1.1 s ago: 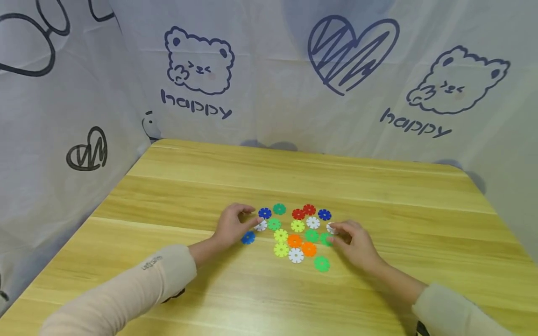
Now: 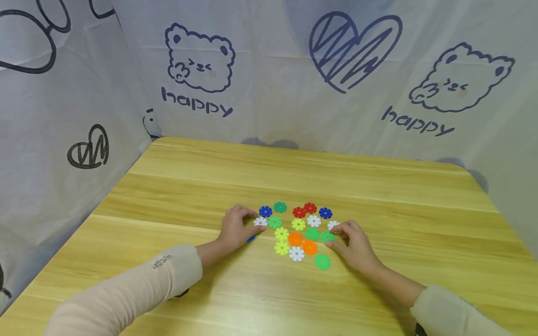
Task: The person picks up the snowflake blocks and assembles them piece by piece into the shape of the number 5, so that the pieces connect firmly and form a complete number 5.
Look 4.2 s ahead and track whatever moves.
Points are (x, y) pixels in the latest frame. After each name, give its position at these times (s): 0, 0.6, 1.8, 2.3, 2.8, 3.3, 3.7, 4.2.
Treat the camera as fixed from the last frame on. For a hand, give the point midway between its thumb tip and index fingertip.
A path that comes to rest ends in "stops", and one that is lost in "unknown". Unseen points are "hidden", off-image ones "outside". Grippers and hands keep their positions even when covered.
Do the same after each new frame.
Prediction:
white snowflake block: (261, 222) (260, 221) (263, 200) (275, 205) (289, 207) (295, 210) (297, 212) (297, 216)
green snowflake block: (328, 236) (329, 237) (332, 221) (324, 214) (315, 211) (312, 212) (309, 214) (308, 217)
left hand: (260, 219) (259, 218) (259, 200) (271, 204) (285, 205) (291, 209) (293, 211) (293, 215)
right hand: (323, 233) (325, 234) (330, 217) (323, 210) (314, 207) (312, 207) (309, 210) (309, 213)

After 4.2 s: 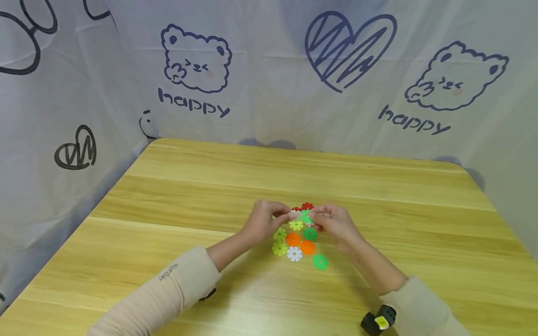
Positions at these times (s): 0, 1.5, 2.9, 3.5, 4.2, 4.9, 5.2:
white snowflake block: (295, 216) (288, 204) (282, 205) (280, 203) (277, 200) (280, 197) (281, 199)
green snowflake block: (306, 217) (299, 208) (293, 209) (290, 206) stops
left hand: (291, 214) (285, 205) (279, 206) (277, 203) (274, 198) stops
right hand: (306, 212) (311, 211) (322, 220) (329, 221) (330, 222) stops

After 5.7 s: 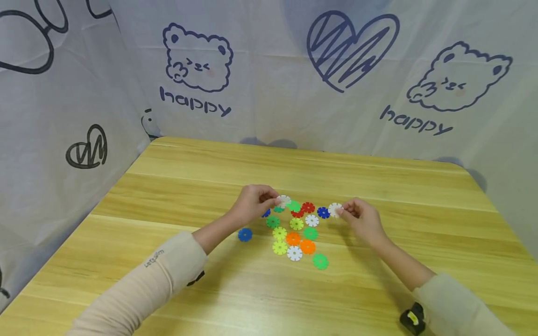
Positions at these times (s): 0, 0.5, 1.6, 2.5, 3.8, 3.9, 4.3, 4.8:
white snowflake block: (283, 201) (283, 198) (286, 198) (288, 199) (292, 206) stops
green snowflake block: (293, 205) (294, 203) (298, 201) (300, 201) (303, 208) stops
white snowflake block: (335, 210) (332, 202) (318, 199) (315, 202) (314, 207) stops
left hand: (278, 200) (278, 198) (281, 198) (283, 199) (289, 206) stops
right hand: (334, 209) (331, 201) (317, 198) (315, 202) stops

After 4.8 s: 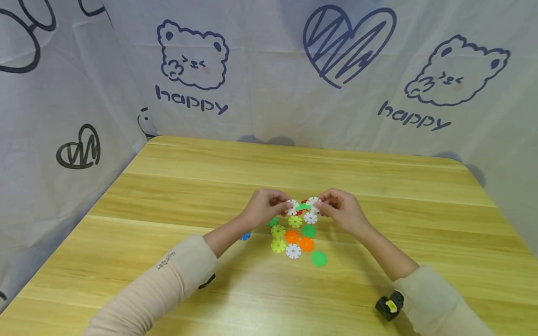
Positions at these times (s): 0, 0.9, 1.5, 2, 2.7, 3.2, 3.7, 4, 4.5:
white snowflake block: (293, 206) (287, 203) (281, 201) stops
green snowflake block: (303, 207) (298, 203) (292, 200) (289, 201) stops
white snowflake block: (314, 204) (308, 199) (302, 197) (299, 198) (299, 199) (299, 200) (301, 201) stops
green snowflake block: (319, 259) (319, 259) (319, 259) (319, 258) (320, 257) (320, 249) (318, 229) (324, 215) (322, 208)
left hand: (289, 203) (284, 200) (279, 197) (276, 199) (275, 199) (274, 200) (277, 201) stops
right hand: (312, 202) (317, 207) (312, 238) (313, 252) (314, 253) (316, 244) (317, 225) (321, 213) (320, 203)

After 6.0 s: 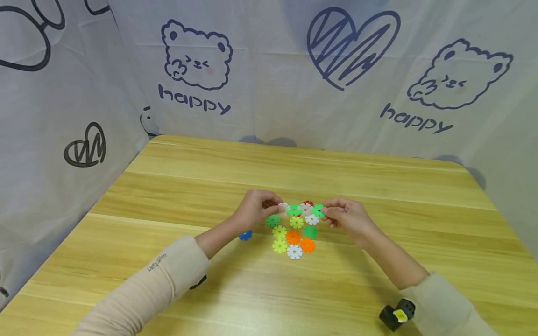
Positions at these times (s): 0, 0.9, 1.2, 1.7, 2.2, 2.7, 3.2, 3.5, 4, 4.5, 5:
white snowflake block: (283, 207) (285, 209) (285, 207) (277, 200) (274, 199) stops
green snowflake block: (294, 210) (295, 211) (295, 211) (287, 202) (284, 200) (283, 201) stops
white snowflake block: (306, 209) (306, 209) (306, 209) (299, 200) (296, 198) (294, 198) stops
green snowflake block: (319, 211) (317, 212) (317, 213) (311, 201) (308, 198) (306, 199) (306, 200) stops
green snowflake block: (311, 232) (311, 232) (311, 232) (311, 232) (311, 232) (311, 231) (311, 232) (312, 232) (315, 229) (319, 229) (326, 212)
left hand: (281, 207) (283, 206) (284, 206) (277, 199) (273, 197) stops
right hand: (318, 206) (316, 208) (317, 208) (322, 202) (310, 223) (309, 229) (309, 229) (309, 229) (312, 227) (319, 223) (325, 210)

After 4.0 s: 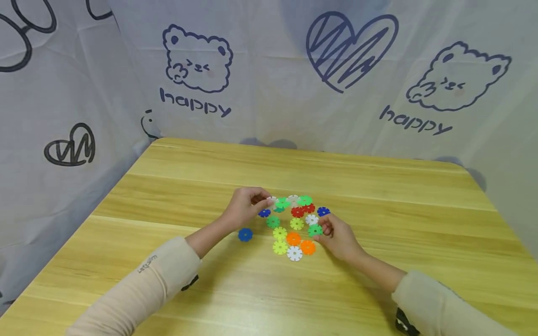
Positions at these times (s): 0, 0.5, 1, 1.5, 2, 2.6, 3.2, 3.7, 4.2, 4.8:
white snowflake block: (272, 201) (271, 201) (272, 203) (274, 204) (275, 205) (277, 207) (279, 209) stops
green snowflake block: (282, 203) (281, 204) (283, 206) (284, 207) (285, 207) (288, 209) stops
white snowflake block: (293, 201) (292, 202) (293, 204) (295, 205) (296, 205) (299, 207) (301, 209) (303, 205) stops
green snowflake block: (305, 201) (304, 203) (306, 205) (307, 206) (309, 206) (310, 208) (314, 208) (315, 203) (313, 201) (312, 198)
green snowflake block: (315, 231) (319, 231) (325, 213) (324, 204) (321, 205) (322, 206) (325, 206) (326, 200) (324, 197) (322, 193)
right hand: (312, 228) (319, 225) (325, 212) (322, 204) (320, 205) (320, 206) (323, 205) (324, 199) (323, 196) (323, 192)

